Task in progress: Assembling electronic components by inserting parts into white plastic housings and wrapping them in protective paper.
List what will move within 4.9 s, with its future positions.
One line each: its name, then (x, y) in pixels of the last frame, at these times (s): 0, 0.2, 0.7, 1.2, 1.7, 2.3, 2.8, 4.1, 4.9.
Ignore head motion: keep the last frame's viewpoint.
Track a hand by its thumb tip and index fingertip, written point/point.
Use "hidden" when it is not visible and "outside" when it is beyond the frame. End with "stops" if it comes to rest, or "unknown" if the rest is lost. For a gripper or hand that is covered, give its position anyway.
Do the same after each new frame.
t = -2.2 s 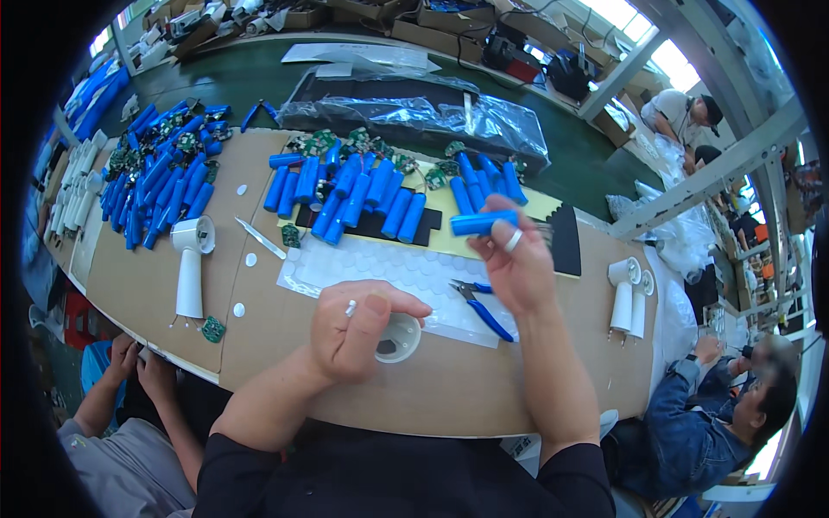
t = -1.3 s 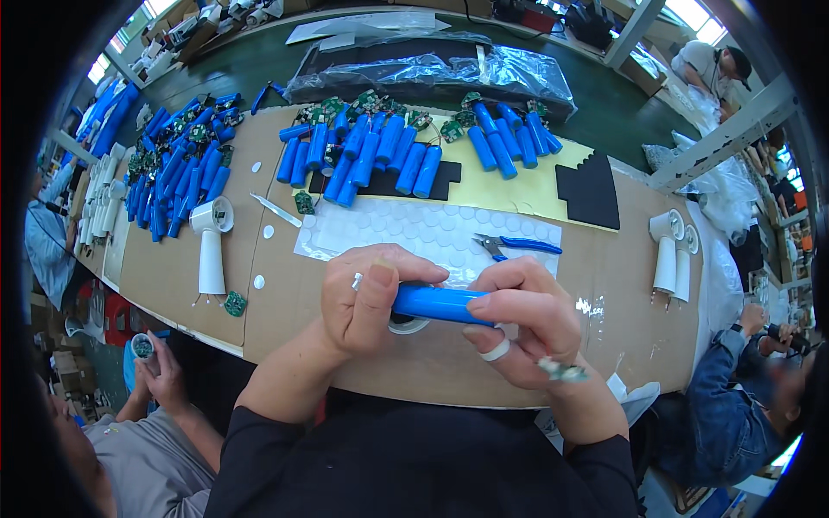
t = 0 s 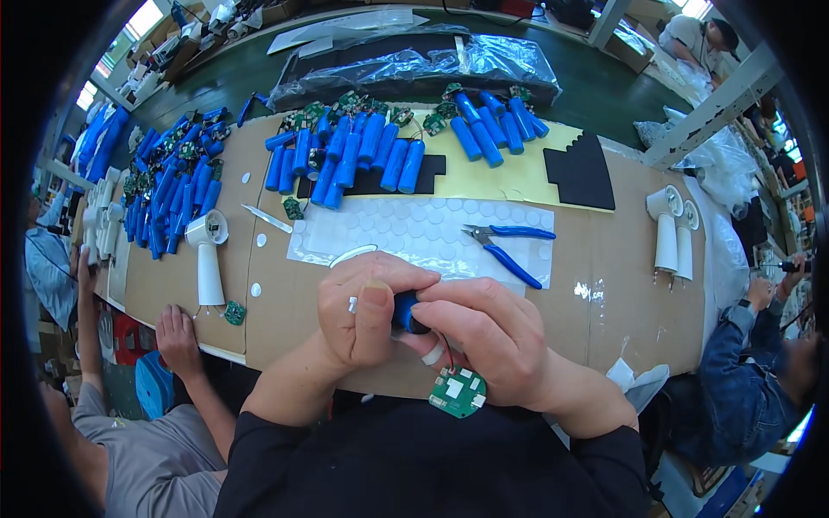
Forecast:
white plastic fan housing: (369, 278) (368, 278) (395, 323) (393, 317) (348, 257) (372, 326) (238, 365) (233, 371) (251, 377)
blue battery with wired circuit board: (409, 312) (409, 310) (403, 301) (398, 298) (348, 238) (366, 309) (233, 355) (226, 358) (243, 360)
small round white pad: (262, 240) (262, 240) (262, 240) (262, 240) (262, 240) (262, 240) (262, 240) (252, 360) (239, 358)
left hand: (388, 289)/(425, 281) (388, 285)/(425, 278) (375, 276)/(420, 272) (359, 270)/(413, 265) (288, 190)/(369, 198) (321, 244)/(404, 282) (192, 332)/(243, 326) (190, 339)/(237, 326) (211, 341)/(254, 330)
right hand: (418, 337)/(428, 311) (417, 334)/(427, 308) (420, 330)/(422, 293) (441, 324)/(449, 249) (474, 229)/(477, 198) (406, 264)/(401, 252) (292, 246)/(290, 240) (256, 356)/(235, 351) (270, 363)/(247, 377)

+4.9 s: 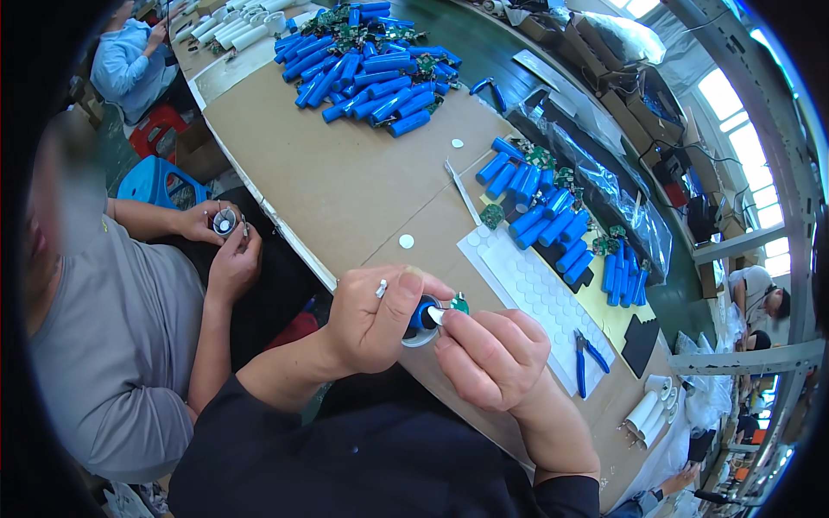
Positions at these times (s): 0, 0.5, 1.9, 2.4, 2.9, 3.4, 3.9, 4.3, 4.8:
white plastic fan housing: (418, 335) (417, 337) (439, 343) (504, 378) (513, 367) (540, 359) (556, 353) stops
blue battery with wired circuit board: (422, 315) (423, 315) (445, 327) (505, 359) (529, 368) (526, 397) (546, 389) (551, 388) (553, 396)
small round white pad: (435, 315) (431, 315) hidden (522, 367) (525, 386) (527, 402) (541, 399) (551, 396) (555, 402)
left hand: (418, 276)/(442, 295) (419, 279)/(442, 295) (448, 294)/(464, 303) (517, 326)/(524, 341) (547, 357)/(543, 357) (538, 390)/(545, 384) (563, 385)/(566, 376) (558, 386)/(567, 369) (562, 395)/(580, 365)
right hand: (447, 336)/(444, 342) (443, 344)/(440, 336) (461, 348)/(470, 331) (517, 363)/(521, 326) (524, 378)/(522, 335) (511, 409)/(544, 356) (527, 398)/(551, 348) (530, 401)/(572, 364) (534, 410)/(560, 392)

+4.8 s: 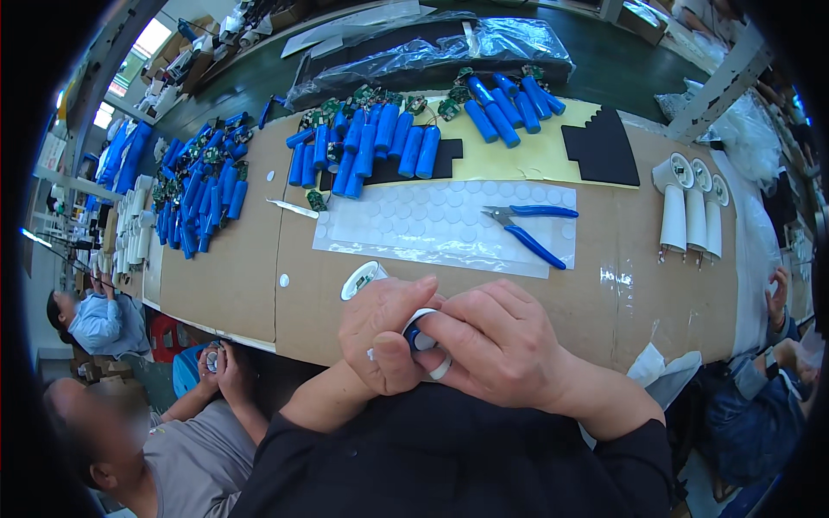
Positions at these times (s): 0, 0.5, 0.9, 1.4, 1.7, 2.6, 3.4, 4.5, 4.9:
blue battery with wired circuit board: (417, 335) (424, 335) (438, 335) hidden hidden (407, 348) (407, 345) stops
left hand: (397, 338)/(431, 276) (404, 339)/(434, 283) (420, 343)/(448, 301) (432, 340)/(462, 305) (439, 340)/(466, 307) (383, 349)/(423, 294) (388, 345)/(425, 289) (395, 349)/(431, 294) (412, 329)/(448, 289)
right hand: (434, 354)/(433, 322) (432, 356)/(446, 301) (440, 356)/(439, 301) (450, 351)/(436, 300) (457, 348)/(441, 303) (434, 361)/(428, 337) (433, 356)/(425, 334) (444, 356)/(437, 334) (456, 350)/(457, 338)

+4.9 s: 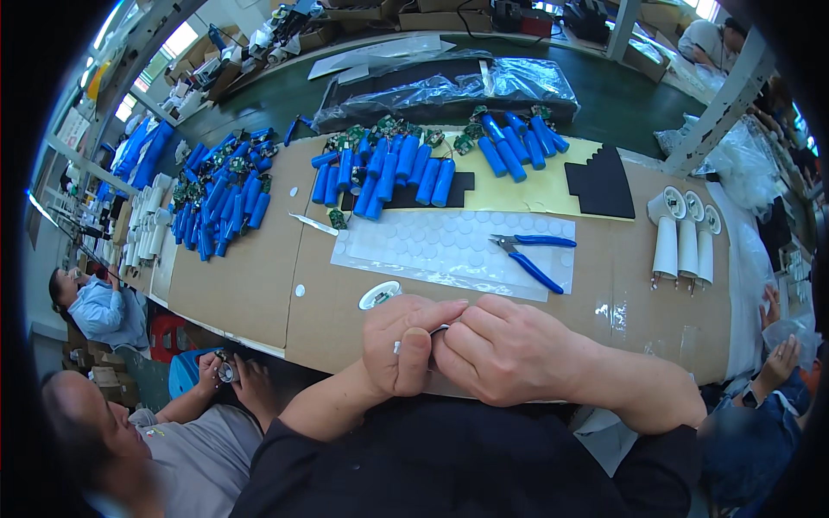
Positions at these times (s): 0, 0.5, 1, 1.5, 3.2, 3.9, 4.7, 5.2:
white plastic fan housing: (391, 307) (392, 313) (385, 310) (389, 314) (450, 267) (435, 273) (419, 235) (418, 230)
blue battery with wired circuit board: (423, 345) (423, 340) (442, 342) hidden hidden hidden hidden hidden
left hand: (425, 332)/(457, 301) (402, 328)/(441, 294) (416, 350)/(450, 315) (453, 345)/(476, 319) (429, 256)/(462, 268) (436, 270)/(456, 279) (408, 268)/(426, 277) (408, 260)/(428, 268)
right hand: (461, 357)/(463, 346) (440, 350)/(446, 299) (434, 353)/(424, 318) (455, 348)/(447, 321) (465, 330)/(439, 301) (449, 338)/(423, 311) (443, 330)/(422, 321) (437, 329)/(418, 316)

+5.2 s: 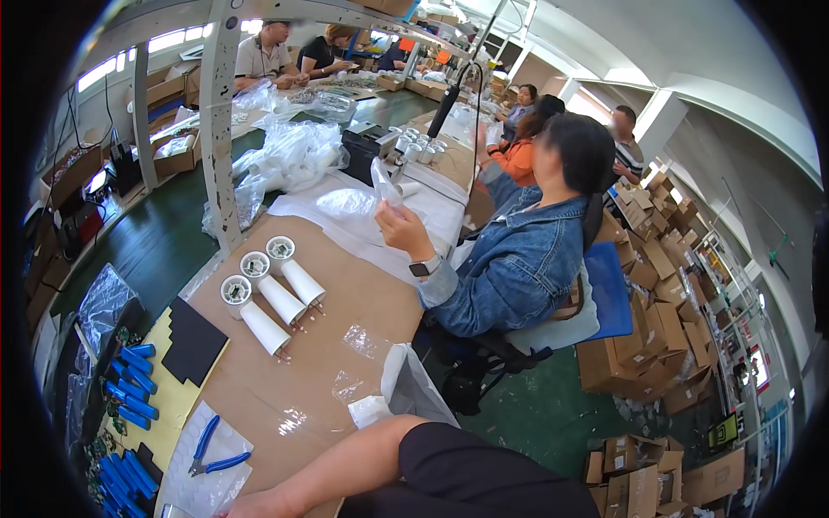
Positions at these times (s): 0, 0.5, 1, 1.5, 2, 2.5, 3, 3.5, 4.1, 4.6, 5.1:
white plastic fan housing: (176, 512) (177, 513) (184, 514) (188, 517) outside (190, 517) (190, 517) (173, 499) (172, 498) (171, 503) outside

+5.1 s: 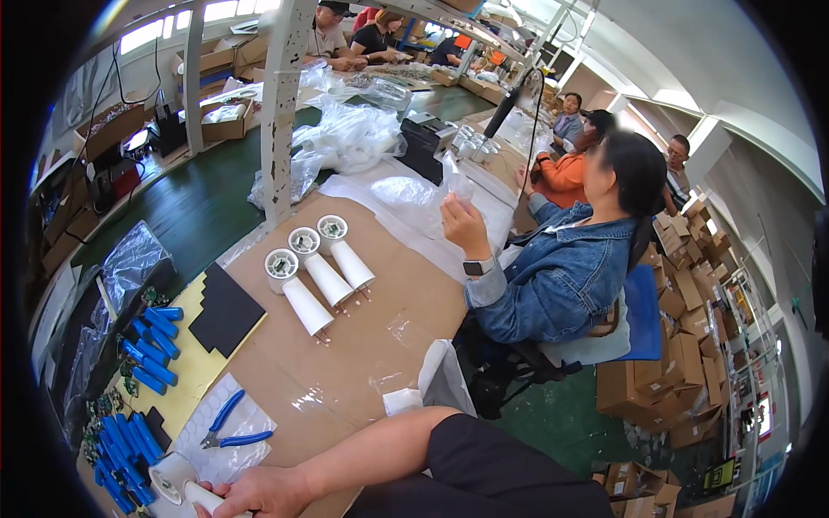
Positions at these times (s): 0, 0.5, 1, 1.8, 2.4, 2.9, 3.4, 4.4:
white plastic fan housing: (193, 491) (192, 491) (194, 493) (205, 506) (209, 514) (211, 516) (213, 513) outside
left hand: (192, 503)/(210, 488) (193, 502)/(210, 486) (197, 507)/(209, 487) (183, 512)/(176, 494) outside/(173, 493) outside/(184, 499) (178, 513)/(185, 497) outside/(172, 502)
right hand: (260, 517)/outside outside outside outside outside/(214, 513) outside outside/(211, 507) outside

